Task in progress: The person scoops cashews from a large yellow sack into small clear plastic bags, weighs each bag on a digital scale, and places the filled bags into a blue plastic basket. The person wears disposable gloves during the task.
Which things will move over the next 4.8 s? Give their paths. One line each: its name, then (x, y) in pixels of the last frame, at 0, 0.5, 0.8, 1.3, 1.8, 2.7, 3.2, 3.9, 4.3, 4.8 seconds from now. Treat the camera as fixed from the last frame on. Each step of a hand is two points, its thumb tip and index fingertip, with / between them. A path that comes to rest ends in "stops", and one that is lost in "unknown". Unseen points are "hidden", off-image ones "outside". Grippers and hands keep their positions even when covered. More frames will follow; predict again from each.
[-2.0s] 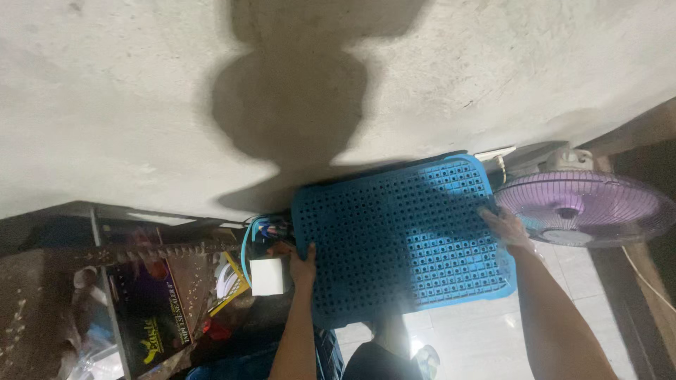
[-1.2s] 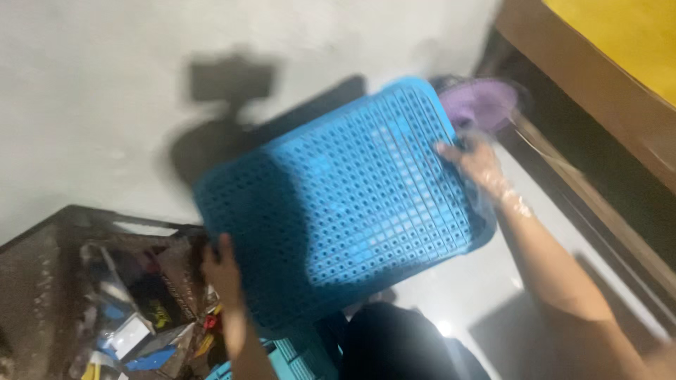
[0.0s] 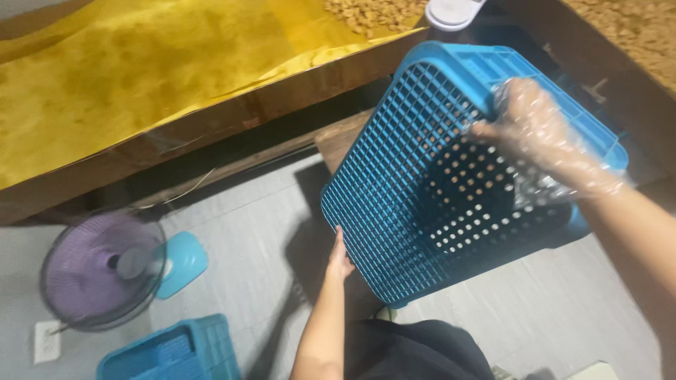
blue perforated plastic basket: (465, 174) (486, 145) (496, 136) (485, 151) (493, 189) (442, 194) (447, 182) (449, 178) (454, 178) (461, 188)
left hand: (337, 230)/(352, 234) (401, 125)/(388, 108) (420, 121)/(400, 106) (416, 141)/(392, 123) (436, 111)/(410, 110) (346, 193)/(333, 182) (343, 181)/(329, 175) (353, 174)/(341, 168) (361, 167)/(342, 159) (625, 127)/(636, 112)
right hand: (469, 131)/(500, 118) (413, 145)/(431, 132) (421, 153)/(440, 127) (540, 91)/(544, 105) (457, 149)/(475, 147) (535, 182)/(563, 170) (549, 160)/(554, 152) (546, 153)/(561, 150) (546, 149)/(566, 139) (531, 128)/(528, 94)

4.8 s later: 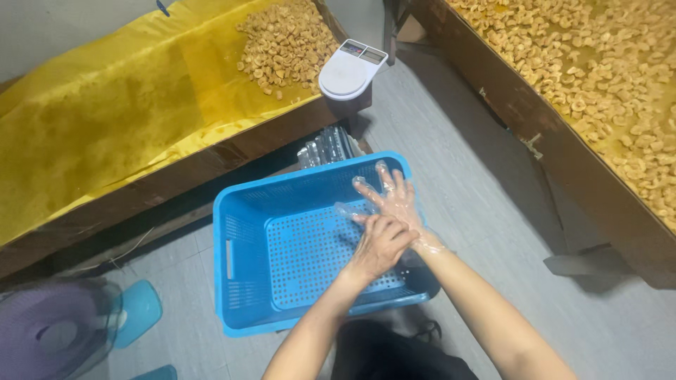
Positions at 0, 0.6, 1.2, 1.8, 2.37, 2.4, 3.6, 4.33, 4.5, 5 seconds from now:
clear and silver plastic pouch: hidden hidden hidden hidden (349, 181) (349, 181) (294, 40) (278, 40) (274, 36) outside
left hand: (410, 243)/(418, 231) (453, 178)/(451, 171) (382, 173)/(388, 177) (347, 184)/(352, 184) (345, 183)/(345, 186) (346, 183)/(347, 187) (302, 21)/(304, 31) (292, 39)/(276, 36) (285, 48)/(273, 47) (272, 41)/(262, 63)
right hand: (357, 220)/(358, 186) (385, 183)/(376, 162) (443, 125)/(428, 124) (427, 64)/(413, 65) (365, 27)/(354, 37) (362, 27)/(351, 37) (293, 38)/(297, 48) (280, 33)/(282, 42) (273, 28)/(279, 37) outside/(267, 3)

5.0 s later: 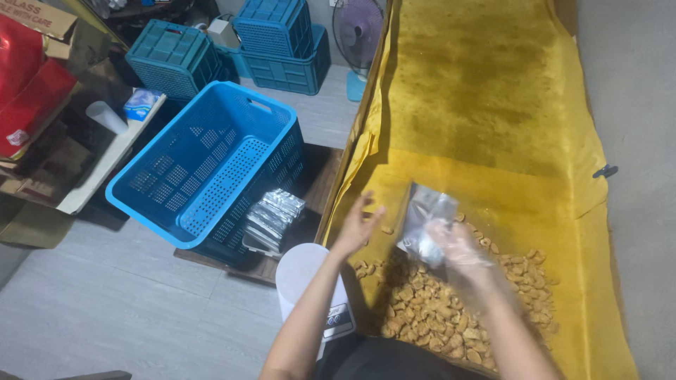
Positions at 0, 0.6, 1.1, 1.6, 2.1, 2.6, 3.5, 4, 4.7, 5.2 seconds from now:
clear and silver plastic pouch: (426, 224) (449, 227) (445, 230) (450, 234) (455, 217) (401, 234) (402, 230) (452, 242) (480, 245) (442, 242)
handful of cashews: hidden hidden hidden hidden hidden hidden (454, 268) (494, 236) (500, 238) hidden
left hand: (384, 210)/(373, 191) (393, 209)/(388, 213) (399, 209)/(392, 203) (397, 213)/(387, 215) (436, 210)/(453, 200) (385, 239)/(400, 219) (389, 244)/(401, 214) (450, 257)/(446, 226) (479, 263)/(476, 231) (434, 246)/(433, 222)
right hand: (430, 222)/(421, 220) (506, 241)/(490, 233) (488, 246)/(473, 239) (493, 237)/(484, 235) (473, 220)/(475, 200) (436, 283)/(443, 248) (457, 299)/(442, 280) (500, 235)/(498, 228) (523, 222)/(525, 215) (520, 255)/(554, 267)

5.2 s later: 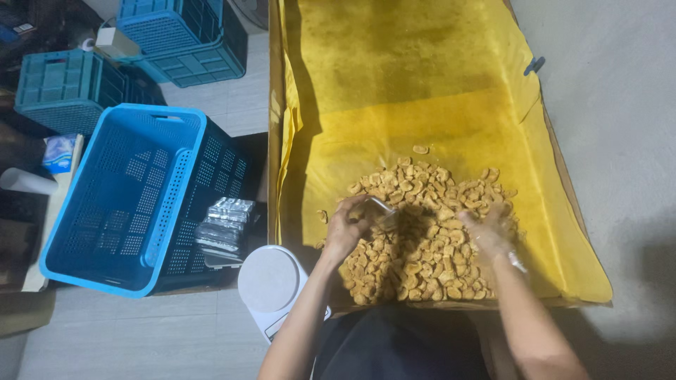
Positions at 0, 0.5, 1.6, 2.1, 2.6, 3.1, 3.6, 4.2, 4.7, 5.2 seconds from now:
clear and silver plastic pouch: (377, 214) (365, 219) (403, 217) (394, 225) (379, 232) (389, 220) (399, 215) (369, 218) (369, 222) (392, 210)
left hand: (369, 222)/(364, 196) (361, 234)/(354, 203) (414, 233)/(395, 191) (382, 227)/(391, 223) (373, 238)/(374, 219) (390, 233)/(377, 199) (398, 232)/(388, 195) (360, 229)/(361, 198) (362, 232)/(358, 207) (379, 222)/(383, 193)
right hand: (458, 202)/(496, 201) (430, 234)/(442, 204) (433, 169)/(429, 159) (505, 188)/(517, 185) (464, 242)/(487, 221) (487, 205)/(482, 184) (407, 185)/(407, 175) (528, 172)/(532, 164) (475, 173)/(483, 167) (443, 189)/(434, 177)

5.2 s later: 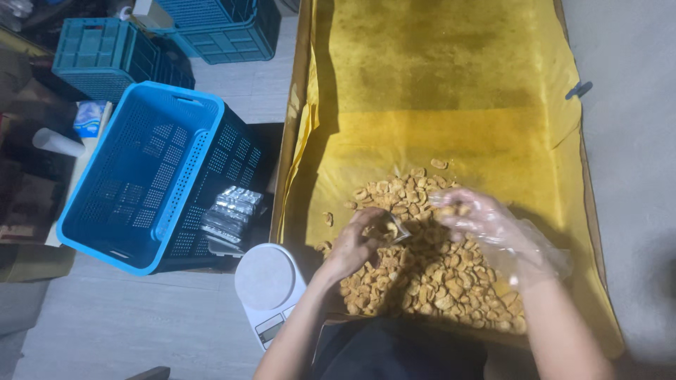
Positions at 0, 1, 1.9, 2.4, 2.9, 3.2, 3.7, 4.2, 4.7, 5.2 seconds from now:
clear and silver plastic pouch: (390, 229) (347, 249) (218, 299) (205, 305) (215, 298) (232, 283) (379, 206) (448, 196) (440, 137) (468, 141)
left hand: (374, 240)/(383, 210) (329, 252)/(339, 230) (188, 318)/(190, 290) (192, 344)/(170, 300) (218, 339)/(206, 298) (216, 284)/(219, 277) (360, 161)/(350, 165) (449, 161)/(439, 158) (440, 167)/(424, 96) (464, 203)/(431, 98)
right hand: (446, 217)/(438, 202) (433, 232)/(432, 217) (378, 252)/(378, 237) (399, 258)/(400, 242) (405, 258)/(410, 240) (427, 267)/(431, 246) (458, 249)/(436, 243) (466, 234)/(450, 215) (456, 206)/(447, 188) (464, 206)/(455, 194)

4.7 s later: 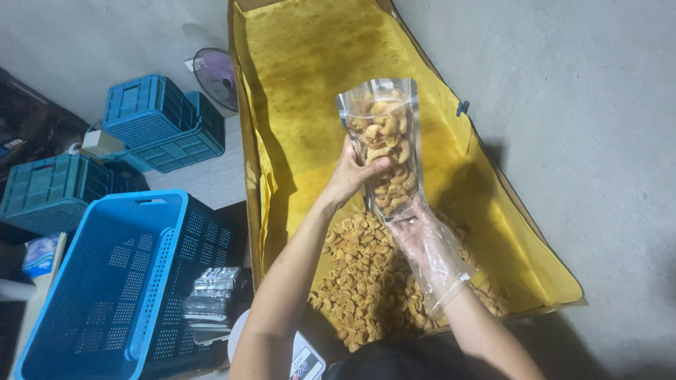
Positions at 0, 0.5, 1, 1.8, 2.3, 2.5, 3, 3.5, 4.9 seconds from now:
clear and silver plastic pouch: (384, 148) (406, 146) (419, 185) (394, 164) (435, 173) (436, 172) (436, 179) (441, 193) (412, 290)
left hand: (389, 164)/(364, 125) (416, 185)/(368, 122) (415, 164)/(400, 161) (380, 164)/(388, 165) (429, 187)/(429, 166) (431, 186)/(434, 159) (435, 193)/(439, 168) (433, 175)/(423, 177) (377, 246)/(373, 246)
right hand: (417, 197)/(406, 188) (425, 199)/(415, 193) (435, 216)/(420, 210) (471, 224)/(468, 220) (457, 214)/(454, 209) (462, 176)/(466, 166) (475, 168)/(477, 160) (481, 181)/(479, 174) (425, 237)/(420, 241)

